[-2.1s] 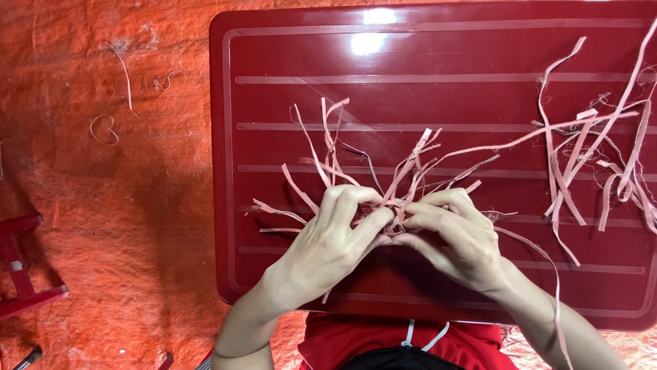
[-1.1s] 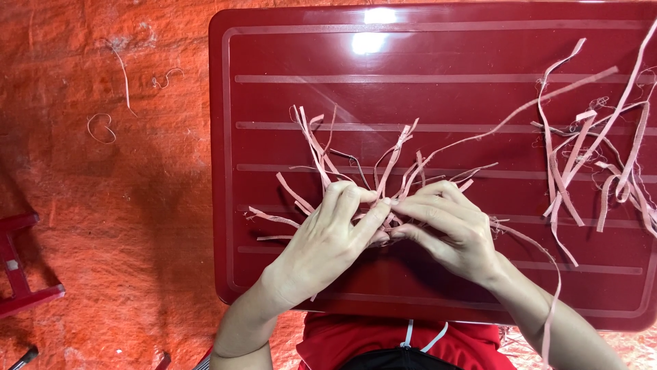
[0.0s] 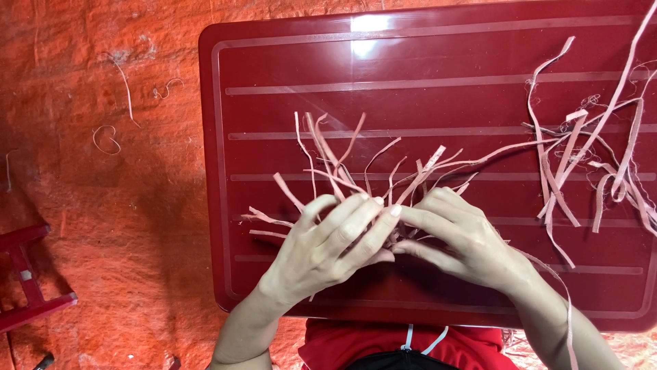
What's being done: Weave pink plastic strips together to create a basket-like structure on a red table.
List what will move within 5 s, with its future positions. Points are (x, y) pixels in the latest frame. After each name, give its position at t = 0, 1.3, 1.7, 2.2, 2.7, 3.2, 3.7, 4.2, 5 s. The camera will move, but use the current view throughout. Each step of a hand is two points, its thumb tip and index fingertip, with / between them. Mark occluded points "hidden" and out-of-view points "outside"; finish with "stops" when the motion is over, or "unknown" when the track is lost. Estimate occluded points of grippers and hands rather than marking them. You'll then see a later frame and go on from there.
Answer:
pink woven strip basket: (388, 226) (378, 234) stops
left hand: (399, 255)/(394, 211) (366, 232)/(355, 217) (370, 227)/(357, 221) (396, 245)/(373, 232) (380, 230)/(373, 228) (380, 228)/(367, 223) (381, 232)/(375, 233) (381, 230)/(367, 224) (380, 232)/(361, 223)
right hand: (398, 251)/(392, 212) (394, 259)/(385, 219) (392, 261)/(381, 217) (393, 269)/(387, 229) (395, 266)/(385, 228) (393, 264)/(384, 219) (393, 264)/(381, 218) (393, 269)/(383, 218) (419, 239)/(416, 191)

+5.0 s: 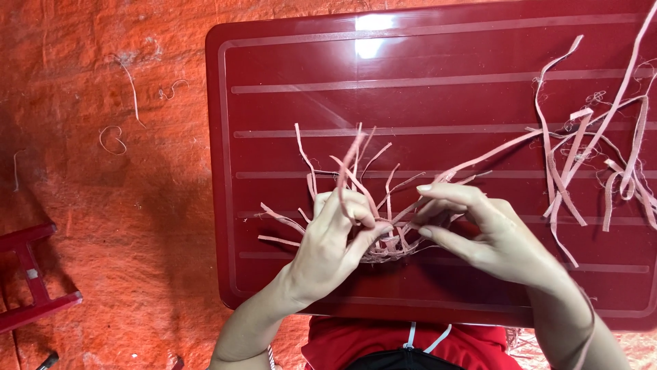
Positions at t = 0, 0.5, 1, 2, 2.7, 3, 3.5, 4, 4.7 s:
pink woven strip basket: (386, 235) (388, 236) (384, 235) (393, 229) (392, 230) (396, 229) (401, 231) (396, 236) (400, 239)
left hand: (388, 229)/(369, 219) (390, 227)/(370, 228) (391, 219)/(363, 186) (393, 248)/(380, 204) (376, 249)/(384, 206) (381, 244)/(391, 207) (386, 240)/(402, 219) (390, 240)/(390, 211) (389, 240)/(384, 235)
right hand: (427, 237)/(424, 188) (423, 227)/(403, 209) (412, 242)/(397, 207) (403, 254)/(399, 203) (412, 254)/(408, 199) (404, 246)/(419, 200) (417, 226)/(419, 206) (403, 237)/(399, 217) (411, 233)/(404, 222)

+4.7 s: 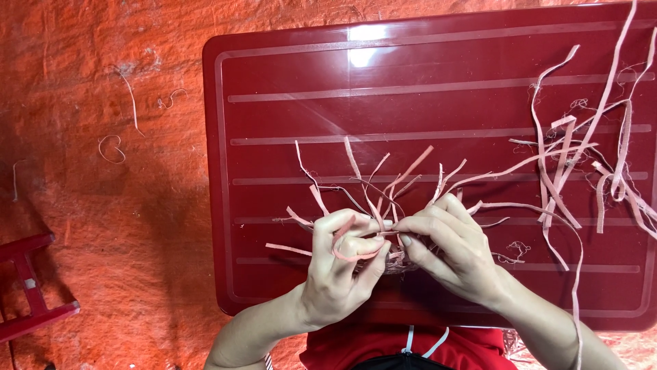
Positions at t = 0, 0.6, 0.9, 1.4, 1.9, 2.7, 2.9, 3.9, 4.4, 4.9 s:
left hand: (384, 246)/(379, 241) (378, 243)/(374, 247) (378, 241)/(376, 244) (384, 249)/(384, 231) (384, 243)/(365, 200) (387, 242)/(390, 230) (383, 247)/(397, 240) (388, 251)/(380, 252) (390, 253)/(371, 227) (390, 257)/(371, 211)
right hand: (406, 238)/(399, 228) (409, 234)/(406, 221) (404, 240)/(398, 230) (409, 243)/(393, 237) (402, 241)/(387, 230) (406, 244)/(398, 237) (404, 246)/(393, 233) (402, 255)/(403, 243) (401, 247)/(407, 241) (406, 241)/(409, 237)

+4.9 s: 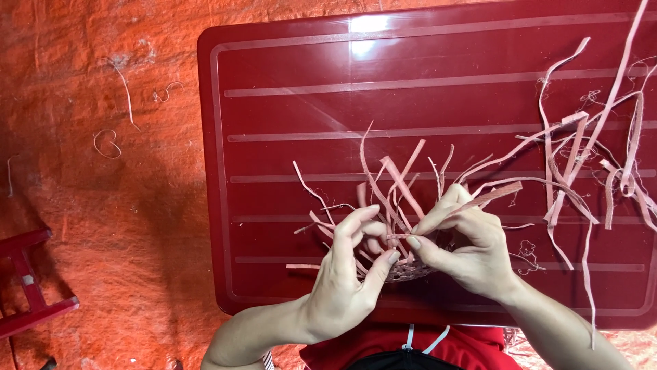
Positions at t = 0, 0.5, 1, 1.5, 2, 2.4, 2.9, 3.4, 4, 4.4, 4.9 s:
pink woven strip basket: (398, 251) (402, 250) (398, 251) (400, 253) (403, 254) (418, 247) (413, 240) (416, 238) stops
left hand: (392, 255)/(372, 209) (396, 253)/(361, 218) (388, 239)/(373, 208) (385, 246)/(380, 218) (369, 248)/(365, 233) (446, 279)/(401, 229) (428, 266)/(403, 237) (424, 259)/(404, 230) (428, 266)/(420, 227) (424, 259)/(410, 217) (426, 261)/(411, 228)
right hand: (409, 238)/(411, 235) (413, 230)/(419, 230) (407, 238)/(410, 226) (406, 240)/(412, 242) (410, 235)/(413, 237) (423, 226)/(435, 236) (425, 229)/(422, 227) (426, 240)/(413, 225) (427, 238)/(421, 231) (424, 228)/(420, 212) (428, 225)/(428, 221)

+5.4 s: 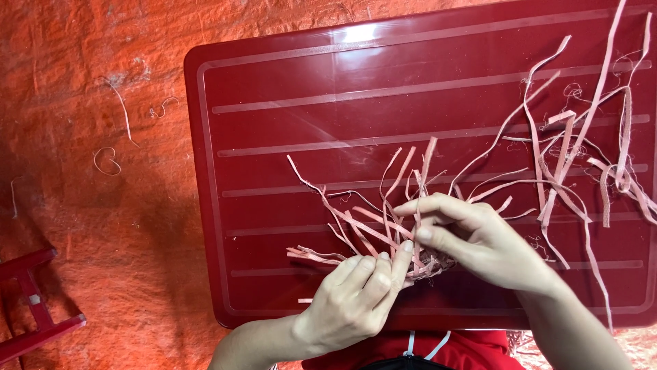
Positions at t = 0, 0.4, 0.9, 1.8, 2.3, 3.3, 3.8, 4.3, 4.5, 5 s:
pink woven strip basket: (412, 252) (413, 256) (411, 255) (405, 247) (404, 242) (394, 240) (390, 231) (385, 242) (376, 230) (377, 232)
left hand: (388, 259)/(409, 246) (405, 272)/(409, 259) (399, 272)/(414, 257) (399, 257)/(411, 245) (408, 269)/(394, 227) (382, 249)/(384, 235) (382, 254)/(368, 227) (374, 286)/(328, 243) (374, 266)/(327, 222) (394, 261)/(349, 239)
right hand: (418, 234)/(396, 214) (415, 241)/(393, 225) (423, 234)/(419, 228) (421, 230)/(411, 214) (451, 210)/(453, 190) (398, 262)/(402, 231) (395, 274)/(406, 219) (422, 261)/(449, 246) (415, 251)/(438, 225) (413, 248)/(416, 215)

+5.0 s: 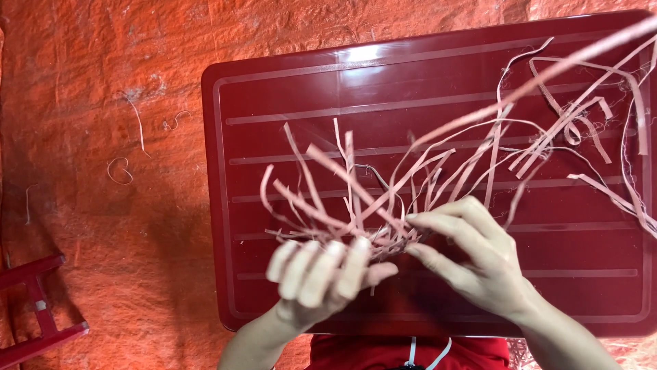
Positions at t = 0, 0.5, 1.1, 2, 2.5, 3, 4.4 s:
left hand: (394, 263)/(351, 239) (397, 257)/(388, 242) (402, 258)/(407, 247) (408, 268)/(392, 250) (398, 265)/(383, 243) (399, 265)/(385, 243) (393, 281)/(370, 238)
right hand: (412, 250)/(415, 218) (408, 253)/(401, 233) (416, 239)/(415, 223) (410, 237)/(411, 238) (399, 253)/(397, 248) (399, 248)/(389, 243) (392, 243)/(388, 244)

